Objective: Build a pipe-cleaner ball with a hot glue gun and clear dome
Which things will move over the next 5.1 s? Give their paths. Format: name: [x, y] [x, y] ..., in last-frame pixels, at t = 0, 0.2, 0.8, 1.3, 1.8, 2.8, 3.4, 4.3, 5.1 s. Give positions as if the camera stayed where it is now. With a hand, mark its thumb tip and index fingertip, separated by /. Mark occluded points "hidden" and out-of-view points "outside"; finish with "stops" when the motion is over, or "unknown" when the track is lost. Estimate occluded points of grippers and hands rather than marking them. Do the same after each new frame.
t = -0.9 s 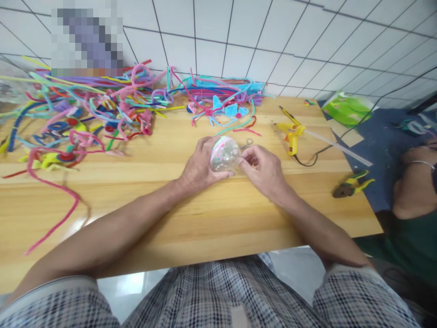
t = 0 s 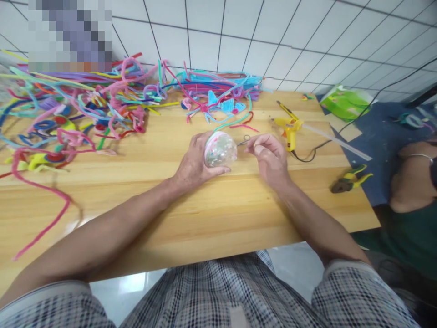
left hand: [228, 171]/[215, 133] [227, 172]/[216, 134] [228, 172]/[216, 133] [229, 173]/[216, 133] [227, 171]/[216, 133] [226, 168]/[215, 130] [225, 168]/[215, 131] [228, 173]/[217, 129] [222, 164]/[224, 135]
right hand: [254, 145]/[255, 148] [252, 146]/[254, 148] [247, 153]/[254, 151] [249, 149]/[254, 152] [250, 146]/[255, 153] [247, 145]/[254, 155] [246, 146]/[253, 152] [251, 139]/[260, 136] [225, 159]/[225, 138]

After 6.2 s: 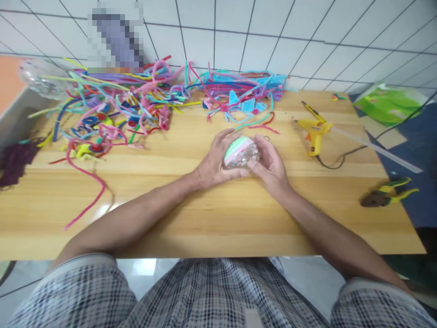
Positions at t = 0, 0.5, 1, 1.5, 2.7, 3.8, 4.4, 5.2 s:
clear plastic ball half wrapped in green and pink pipe cleaners: [240, 154] [238, 152] [237, 142] [268, 131] [247, 140] [239, 126] stops
left hand: [243, 176]/[241, 135] [241, 173]/[235, 131] [210, 139]/[227, 122] [231, 151]/[234, 139] [241, 169]/[235, 127] [226, 143]/[225, 130] [222, 139]/[223, 129] [215, 115]/[218, 112]
right hand: [246, 161]/[251, 137] [270, 143]/[270, 146] [250, 137]/[243, 130] [282, 124]/[253, 124] [260, 136]/[252, 131] [263, 136]/[271, 142] [269, 131]/[264, 130] [272, 115]/[269, 119]

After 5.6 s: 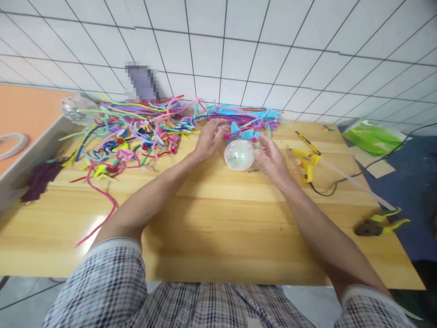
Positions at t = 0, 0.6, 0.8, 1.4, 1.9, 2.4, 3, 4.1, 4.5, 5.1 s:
clear plastic ball half wrapped in green and pink pipe cleaners: [240, 155] [238, 171] [239, 169] [236, 155] stops
left hand: [226, 124]/[228, 124] [240, 124]/[241, 116] [241, 128]/[242, 119] [239, 127]/[243, 111] [240, 131]/[241, 116] stops
right hand: [252, 150]/[255, 136] [239, 187]/[248, 160] [239, 190]/[248, 159] [287, 111]/[283, 108] [277, 120]/[275, 117] [277, 114]/[274, 112] [271, 111]/[275, 107] [266, 120]/[270, 109] [268, 116]/[276, 104] [279, 104]/[278, 108]

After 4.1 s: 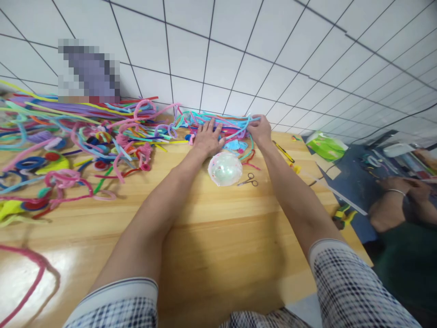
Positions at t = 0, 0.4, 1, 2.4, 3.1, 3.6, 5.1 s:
clear plastic ball half wrapped in green and pink pipe cleaners: [225, 169] [225, 169] [225, 169] [225, 169] [225, 169] [225, 169] [231, 191]
light blue pipe cleaner: [236, 119] [237, 119] [241, 121] [267, 191] [263, 196] [286, 202] [270, 196]
left hand: [224, 138]/[220, 123] [224, 138]/[220, 123] [224, 138]/[220, 123] [263, 118]/[263, 126] [263, 239]/[250, 229] [257, 238]/[246, 232] [238, 208]/[223, 174]
right hand: [248, 129]/[250, 119] [249, 125]/[255, 114] [259, 115]/[259, 118] [358, 129]/[332, 130] [284, 166]/[284, 168] [267, 193]/[256, 186] [250, 199]/[246, 188]

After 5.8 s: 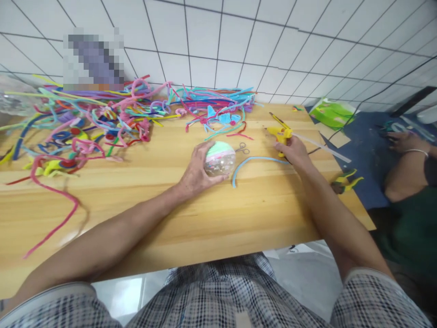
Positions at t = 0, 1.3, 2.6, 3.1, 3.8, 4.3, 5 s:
yellow hot glue gun: [281, 135] [258, 160] stops
right hand: [271, 142]/[277, 141] [257, 176]/[251, 175] [254, 175]/[254, 176] [254, 172]/[254, 174] [253, 174]/[251, 175] [253, 173]/[254, 179] [254, 171]/[253, 175]

